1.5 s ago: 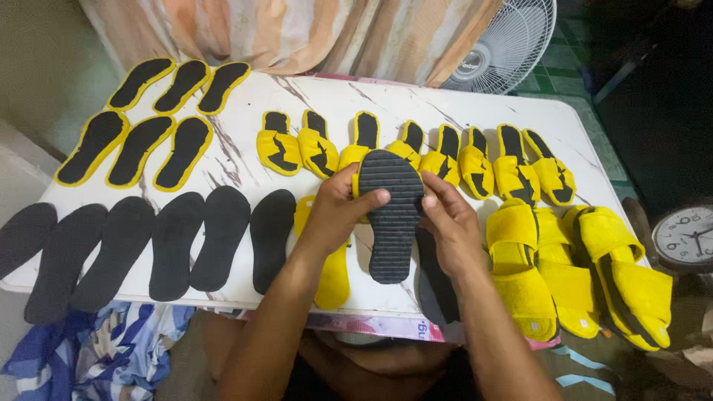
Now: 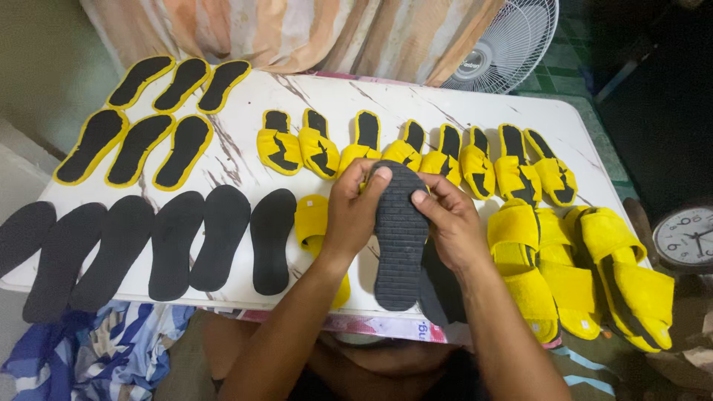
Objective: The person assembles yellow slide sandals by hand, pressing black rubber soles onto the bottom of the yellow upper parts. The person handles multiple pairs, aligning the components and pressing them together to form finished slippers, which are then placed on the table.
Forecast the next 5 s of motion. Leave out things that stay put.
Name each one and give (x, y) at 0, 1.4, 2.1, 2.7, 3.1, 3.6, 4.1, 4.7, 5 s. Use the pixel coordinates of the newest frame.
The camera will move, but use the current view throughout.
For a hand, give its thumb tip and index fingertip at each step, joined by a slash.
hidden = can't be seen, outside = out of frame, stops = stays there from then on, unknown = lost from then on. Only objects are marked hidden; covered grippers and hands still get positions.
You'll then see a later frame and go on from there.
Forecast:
yellow slide sandal with black sole: (398, 234) (399, 237) (415, 177) (423, 234) (413, 253) (405, 231) (417, 209) (406, 222) (413, 238)
left hand: (386, 173)/(391, 173) (400, 212)/(407, 206) (363, 183)/(362, 162) (390, 197)/(405, 189) (411, 201)/(408, 211) (392, 173)/(391, 195) (410, 239)/(416, 222) (403, 223)/(399, 205) (412, 243)/(410, 222)
right hand: (419, 193)/(413, 175) (416, 221)/(414, 209) (497, 209)/(486, 183) (466, 182)/(461, 164) (441, 193)/(439, 196) (437, 222)/(428, 195) (426, 221)/(429, 199) (414, 242)/(417, 211) (452, 216)/(445, 177)

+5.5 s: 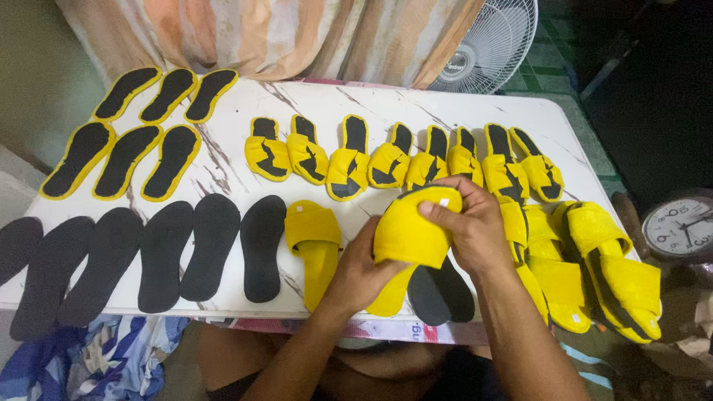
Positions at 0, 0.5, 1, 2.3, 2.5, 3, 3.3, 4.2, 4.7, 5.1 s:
yellow slide sandal with black sole: (408, 245) (402, 232) (269, 239) (329, 176) (344, 184) (351, 193) (322, 179) (555, 235) (555, 238) (563, 240)
yellow slide sandal with black sole: (316, 252) (316, 252) (314, 248) (363, 232) (368, 232) (367, 240) (351, 231) (568, 288) (566, 290) (583, 298)
left hand: (407, 257)/(399, 228) (386, 289)/(398, 267) (226, 267)/(285, 245) (300, 212)/(322, 177) (317, 214)/(335, 182) (326, 228)/(344, 199) (304, 217)/(327, 195) (538, 267)/(525, 227) (531, 276)/(520, 238) (502, 254)/(501, 217)
right hand: (425, 204)/(430, 186) (419, 172)/(417, 161) (322, 220)/(320, 183) (375, 228)/(388, 211) (376, 226)/(389, 212) (376, 228)/(382, 221) (370, 237)/(375, 216) (536, 304)/(592, 256) (545, 298)/(592, 260) (517, 276)/(554, 238)

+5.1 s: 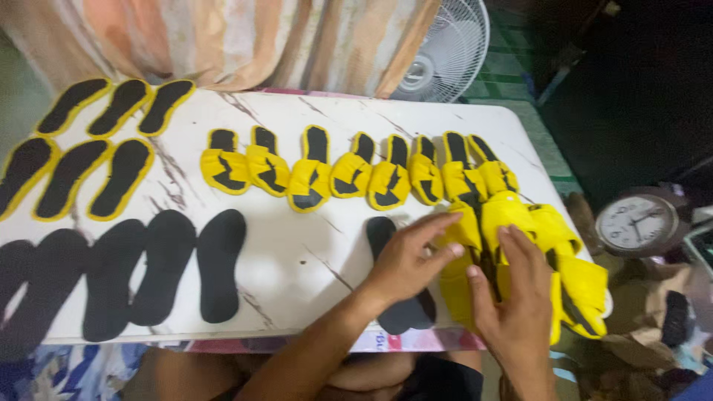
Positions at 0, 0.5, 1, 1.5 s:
yellow sandal upper with black underside: (492, 167) (492, 167) (492, 167) (466, 171)
left hand: (457, 250)/(456, 215) (327, 220)/(333, 206) (381, 189)/(389, 169) (450, 165)/(444, 153)
right hand: (472, 271)/(502, 232) (330, 256)/(335, 214) (377, 233)/(388, 178) (460, 176)/(469, 144)

